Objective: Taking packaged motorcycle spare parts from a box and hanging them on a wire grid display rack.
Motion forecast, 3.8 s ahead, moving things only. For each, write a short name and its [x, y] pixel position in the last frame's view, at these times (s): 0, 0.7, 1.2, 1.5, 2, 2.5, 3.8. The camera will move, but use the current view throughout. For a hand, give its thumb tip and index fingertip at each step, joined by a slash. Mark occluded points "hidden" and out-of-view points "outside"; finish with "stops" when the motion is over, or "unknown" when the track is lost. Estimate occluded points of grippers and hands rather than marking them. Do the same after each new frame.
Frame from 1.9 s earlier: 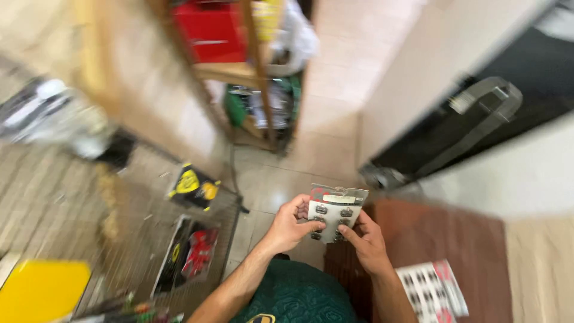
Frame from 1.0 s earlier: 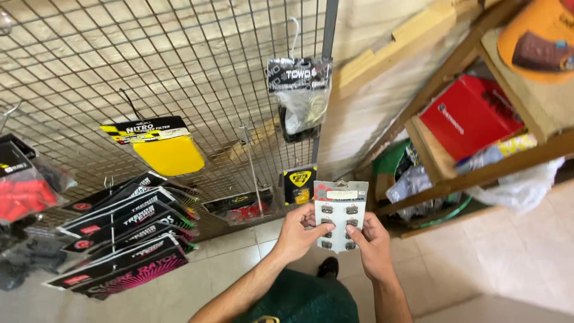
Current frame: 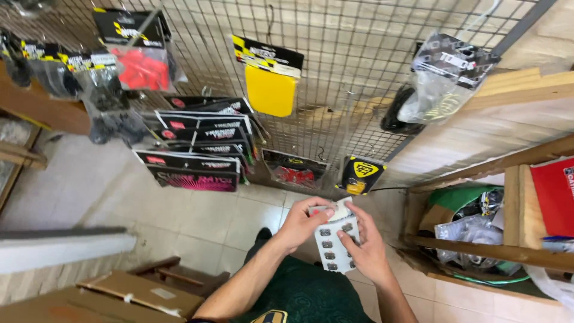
chain link blister card with gray header and cream label: [336, 236] [227, 204] [224, 200] [241, 202] [300, 211] [335, 217] [350, 231]
small black S-hook: [320, 153] [320, 153] [320, 153] [320, 153] [320, 153] [320, 153] [326, 116]
left hand: [333, 213]/[335, 209] [225, 185]/[229, 178] [223, 182]/[219, 179] [244, 188]/[241, 185] [301, 201]/[300, 205] [334, 180]/[336, 184] [325, 130]/[324, 130]
right hand: [339, 232]/[347, 205] [231, 205]/[247, 176] [231, 200]/[238, 180] [247, 202]/[258, 183] [305, 206]/[317, 188] [320, 213]/[349, 193] [336, 226]/[362, 203]

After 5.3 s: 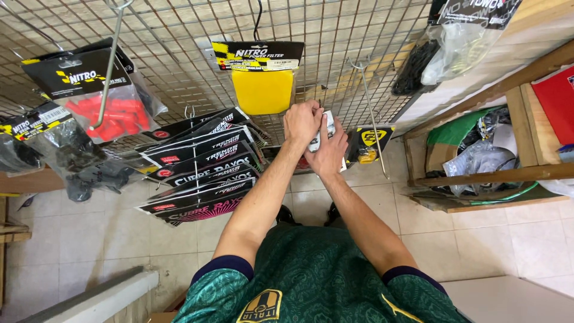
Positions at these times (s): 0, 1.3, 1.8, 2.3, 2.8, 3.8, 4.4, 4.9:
left hand: [321, 110]/[319, 111] [318, 111]/[318, 110] [319, 111]/[319, 110] [319, 123]/[317, 118] [322, 139]/[321, 134] [323, 122]/[324, 118] [316, 121]/[315, 118] [311, 121]/[311, 118]
right hand: [304, 145]/[324, 114] [309, 143]/[325, 116] [311, 150]/[327, 123] [308, 148]/[324, 121] [305, 159]/[333, 126] [324, 121]/[325, 115] [320, 119]/[321, 112] [313, 119]/[316, 112]

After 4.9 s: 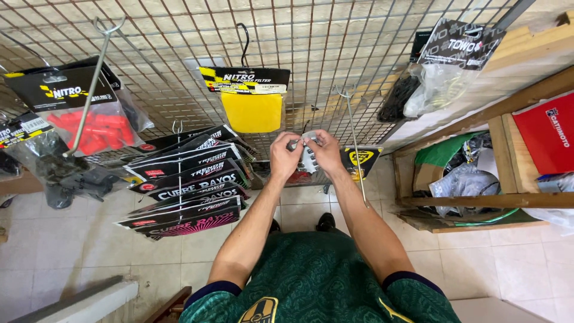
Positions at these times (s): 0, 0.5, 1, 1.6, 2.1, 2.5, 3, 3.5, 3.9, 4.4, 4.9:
chain link blister card with gray header and cream label: [309, 154] [309, 154] [308, 153] [307, 155] [306, 156] [306, 162] [308, 172] [312, 176] [308, 177] [309, 183] [317, 181]
left hand: [301, 141]/[301, 138] [303, 142]/[304, 136] [304, 142]/[305, 137] [305, 137]/[307, 134] [302, 141]/[302, 136] [304, 148]/[304, 139] [304, 152]/[305, 148] [306, 159]/[309, 146] stops
right hand: [304, 138]/[307, 132] [306, 140]/[309, 135] [307, 142]/[308, 137] [309, 139]/[307, 133] [305, 141]/[305, 138] [306, 145]/[306, 143] [308, 147]/[310, 146] [318, 153]/[321, 150] [320, 153]/[325, 151] [322, 154]/[327, 154] [312, 198]/[315, 193]

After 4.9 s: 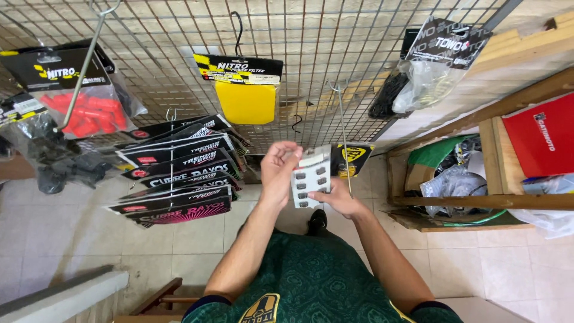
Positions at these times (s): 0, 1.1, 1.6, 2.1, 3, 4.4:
chain link blister card with gray header and cream label: [311, 178] [289, 256] [303, 289] outside outside outside
left hand: [299, 154]/[293, 145] [261, 242]/[268, 237] [273, 248]/[279, 247] [306, 306]/[317, 313] outside outside
right hand: [306, 195]/[309, 189] [287, 277]/[292, 268] [292, 297]/[302, 290] outside outside outside

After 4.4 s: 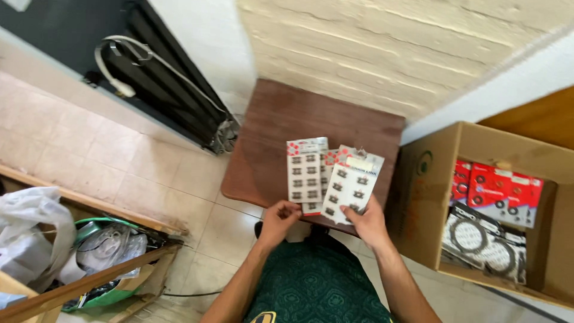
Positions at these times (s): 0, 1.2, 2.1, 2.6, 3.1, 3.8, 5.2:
chain link blister card with gray header and cream label: [351, 187] [344, 164] [344, 164] [344, 164] [344, 164] [344, 164] hidden
white chain link blister card with red logo: [307, 173] [307, 171] [285, 172] [253, 185] [254, 189] [241, 240] outside
left hand: [300, 214]/[299, 208] [292, 184]/[285, 169] [275, 177]/[275, 178] [248, 184]/[250, 186] [244, 185]/[248, 181] [234, 243]/[235, 237] outside
right hand: [339, 210]/[350, 196] [312, 184]/[327, 166] [287, 184]/[294, 173] [258, 192]/[264, 181] [261, 193]/[263, 183] [245, 236]/[240, 229] outside

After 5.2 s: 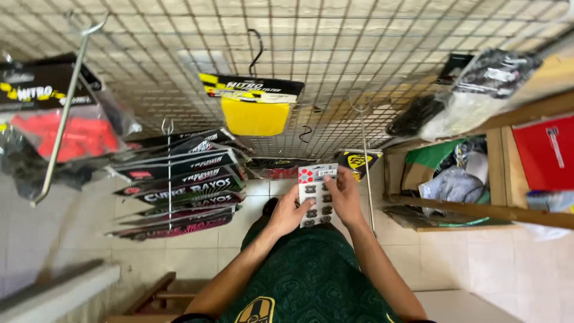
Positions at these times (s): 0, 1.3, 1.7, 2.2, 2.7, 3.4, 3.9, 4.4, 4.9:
white chain link blister card with red logo: [317, 195] [302, 161] [301, 151] [298, 153] [295, 151] [296, 148] [296, 148] [296, 148] hidden
left hand: [313, 200]/[309, 191] [298, 170]/[293, 165] [293, 181]/[290, 173] [290, 202]/[291, 195] [287, 213]/[290, 206] [275, 230]/[279, 224] [293, 258]/[296, 254] [301, 296]/[303, 294] [310, 278]/[309, 276]
right hand: [324, 176]/[328, 166] [312, 142]/[309, 143] [324, 142]/[328, 139] [314, 134]/[315, 134] [310, 130]/[312, 133] [307, 152]/[320, 151] [308, 281]/[313, 282] [304, 306]/[308, 303] outside/[240, 316]

